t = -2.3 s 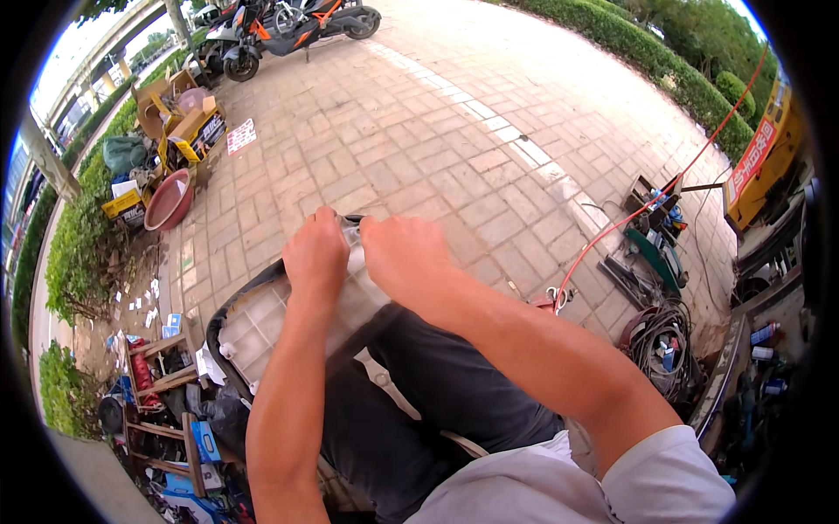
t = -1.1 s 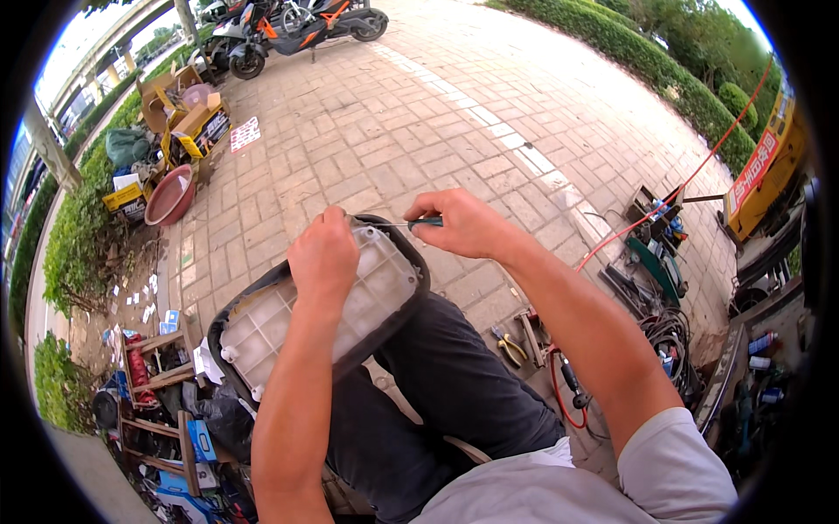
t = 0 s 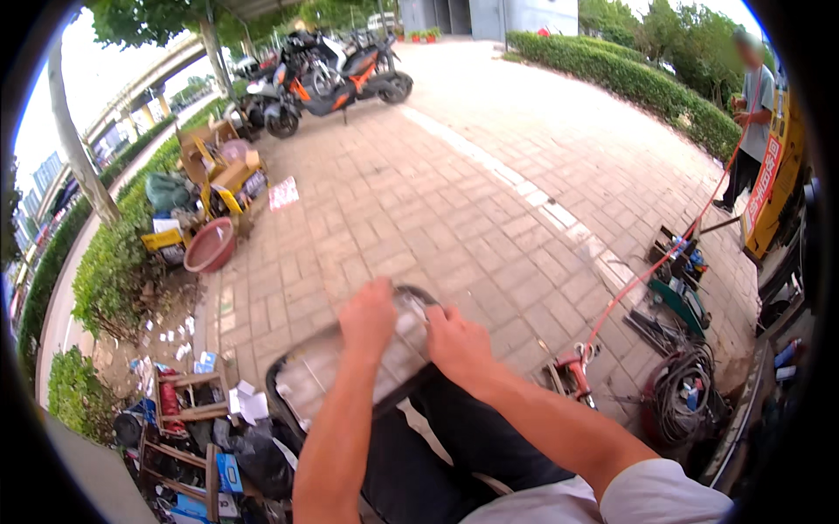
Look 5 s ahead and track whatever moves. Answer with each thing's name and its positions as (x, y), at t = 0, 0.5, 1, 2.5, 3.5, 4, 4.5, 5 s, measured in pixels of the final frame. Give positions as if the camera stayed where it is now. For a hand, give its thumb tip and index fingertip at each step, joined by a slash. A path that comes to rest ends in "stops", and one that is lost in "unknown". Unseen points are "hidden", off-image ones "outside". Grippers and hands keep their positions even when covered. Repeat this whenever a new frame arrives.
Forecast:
scooter seat with white plastic base and black cover: (361, 363) (358, 351) (360, 332) (375, 335) (387, 367) stops
screwdriver with dark green handle: (441, 301) (450, 304) (419, 233) (442, 266) (420, 295) (380, 301) (357, 277) (340, 303)
left hand: (389, 292)/(384, 286) (375, 281)/(370, 282) (342, 246)/(339, 233) (325, 259)/(319, 252) (320, 306)/(315, 303) (312, 306)/(311, 309) stops
right hand: (431, 328)/(433, 320) (435, 306)/(442, 305) (400, 243)/(408, 235) (428, 266)/(425, 274) (409, 309)/(414, 300) (396, 312)/(393, 303) (364, 282)/(358, 279) (362, 307)/(361, 302)

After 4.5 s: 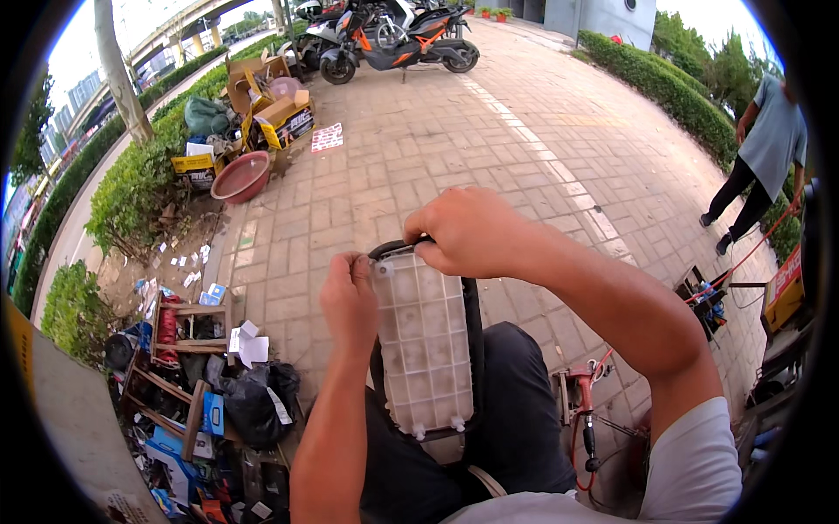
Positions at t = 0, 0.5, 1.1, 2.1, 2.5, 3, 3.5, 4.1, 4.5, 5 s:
scooter seat with white plastic base and black cover: (425, 341) (425, 345) (425, 348) (425, 348) (424, 347) (424, 346) (423, 344) (433, 342) (439, 345) (481, 298)
screwdriver with dark green handle: (421, 241) (395, 265) (423, 274) (425, 266) (418, 273) (412, 282) (412, 269) (426, 277) (463, 267) (489, 216)
left hand: (362, 257)/(358, 260) (362, 256)/(361, 261) (362, 256)/(363, 263) (357, 258)/(356, 263) (355, 255)/(354, 263) (364, 257)/(361, 256) (362, 257)/(358, 260) (377, 256)/(377, 254) (375, 248)/(369, 250) (437, 213)/(432, 215)
right hand: (429, 249)/(421, 243) (419, 274)/(417, 269) (433, 287)/(430, 285) (422, 272)/(421, 265) (419, 277)/(411, 269) (424, 301)/(421, 289) (418, 276)/(417, 268) (437, 296)/(438, 292) (472, 276)/(467, 266) (516, 237)/(515, 232)

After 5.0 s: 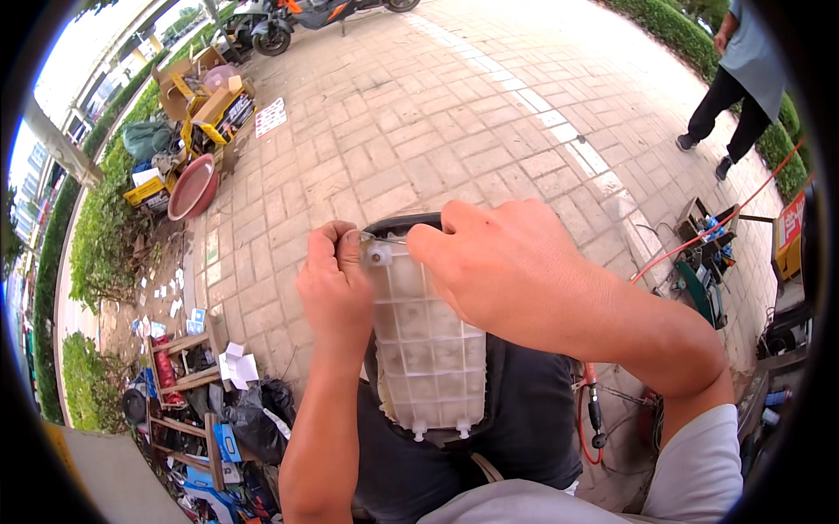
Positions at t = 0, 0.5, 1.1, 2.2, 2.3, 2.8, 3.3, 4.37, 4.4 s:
scooter seat with white plastic base and black cover: (426, 334) (415, 331) (391, 327) (397, 322) stops
screwdriver with dark green handle: (408, 241) (392, 237) (361, 251) (374, 226) (396, 226) (385, 260) (405, 232) (392, 222) (392, 222)
left hand: (347, 233)/(344, 234) (354, 233)/(349, 225) (314, 227)/(315, 232) (321, 224)/(321, 228) (323, 219)/(323, 223) (311, 222)/(315, 228) (340, 223)/(338, 206) (324, 205)/(324, 210) (325, 205)/(325, 210)
right hand: (453, 267)/(451, 256) (419, 247)/(420, 238) (379, 266)/(377, 259) (391, 230)/(390, 222) (400, 236)/(399, 226) (390, 279)/(382, 269) (396, 235)/(398, 223) (396, 227)/(393, 222) (394, 227)/(391, 222)

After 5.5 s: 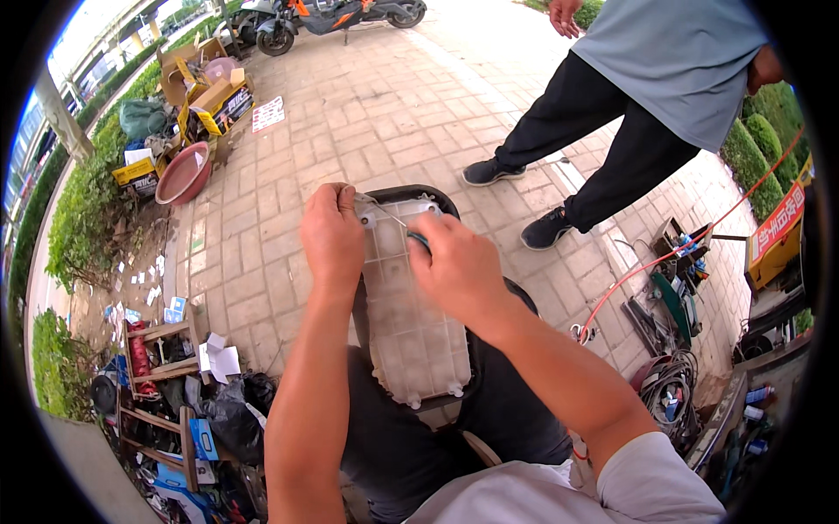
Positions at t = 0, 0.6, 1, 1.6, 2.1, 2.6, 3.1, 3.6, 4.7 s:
screwdriver with dark green handle: (414, 236) (412, 237) (431, 225) (444, 214) (440, 202) (412, 238) (430, 211) (412, 245) (435, 196)
left hand: (346, 187)/(345, 195) (349, 186)/(347, 192) (373, 201)/(364, 184) (367, 184)/(364, 183) (364, 179)/(360, 181) (354, 182)/(350, 185) (362, 182)/(357, 187) (353, 183)/(351, 188) (379, 184)/(376, 185)
right hand: (413, 246)/(417, 237) (414, 254)/(416, 249) (427, 232)/(434, 222) (443, 221)/(446, 208) (446, 204)/(441, 204) (410, 252)/(414, 248) (432, 218)/(437, 210) (412, 258)/(415, 248) (447, 196)/(448, 192)

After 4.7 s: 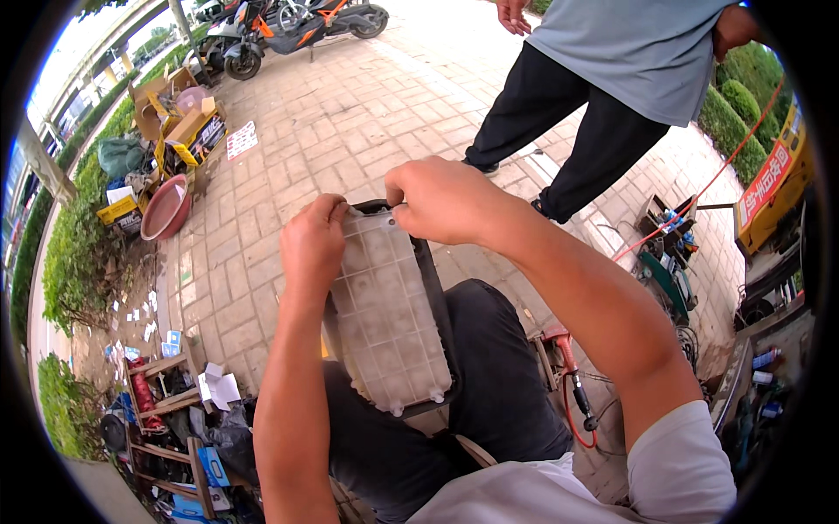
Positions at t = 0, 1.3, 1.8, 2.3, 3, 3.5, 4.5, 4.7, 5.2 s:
screwdriver with dark green handle: (393, 210) (404, 230) (411, 215) (400, 223) (404, 228) (391, 250) (394, 230) (386, 227) (397, 224)
left hand: (341, 204)/(338, 204) (332, 211)/(330, 212) (335, 210)/(333, 210) (331, 214)/(331, 214) (335, 213)/(334, 205) (333, 217)/(328, 210) (321, 214)/(318, 215) (325, 214)/(322, 216) (324, 207)/(321, 208)
right hand: (404, 208)/(407, 204) (399, 238)/(400, 230) (403, 221)/(406, 213) (398, 228)/(396, 224) (399, 234)/(403, 228) (388, 261)/(390, 245) (386, 238)/(388, 224) (389, 238)/(393, 226) (385, 229)/(389, 215)

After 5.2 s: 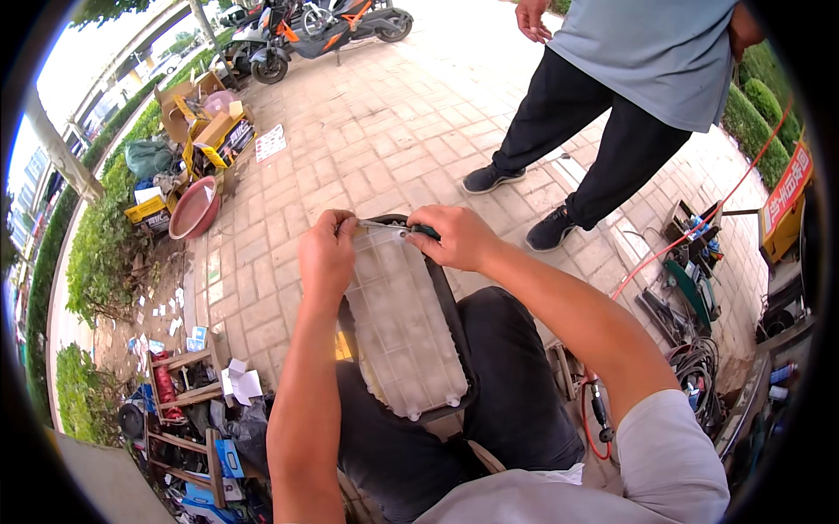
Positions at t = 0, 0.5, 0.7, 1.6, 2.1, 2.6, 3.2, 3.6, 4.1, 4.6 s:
screwdriver with dark green handle: (421, 231) (429, 205) (423, 206) (415, 213) (414, 214) (426, 241) (421, 227) (397, 258) (403, 256) (412, 264)
left hand: (349, 214)/(347, 214) (356, 213)/(349, 209) (363, 235)/(367, 212) (350, 227)/(350, 221) (359, 233)/(366, 215) (360, 215)/(355, 217) (368, 214)/(364, 217) (359, 218)/(354, 222) (360, 215)/(355, 219) (372, 228)/(372, 213)
right hand: (409, 236)/(413, 222) (407, 221)/(415, 216) (405, 221)/(409, 219) (395, 226)/(401, 226) (393, 226)/(401, 229) (434, 254)/(426, 236) (421, 237)/(417, 231) (405, 278)/(399, 263) (409, 276)/(407, 260) (412, 272)/(410, 255)

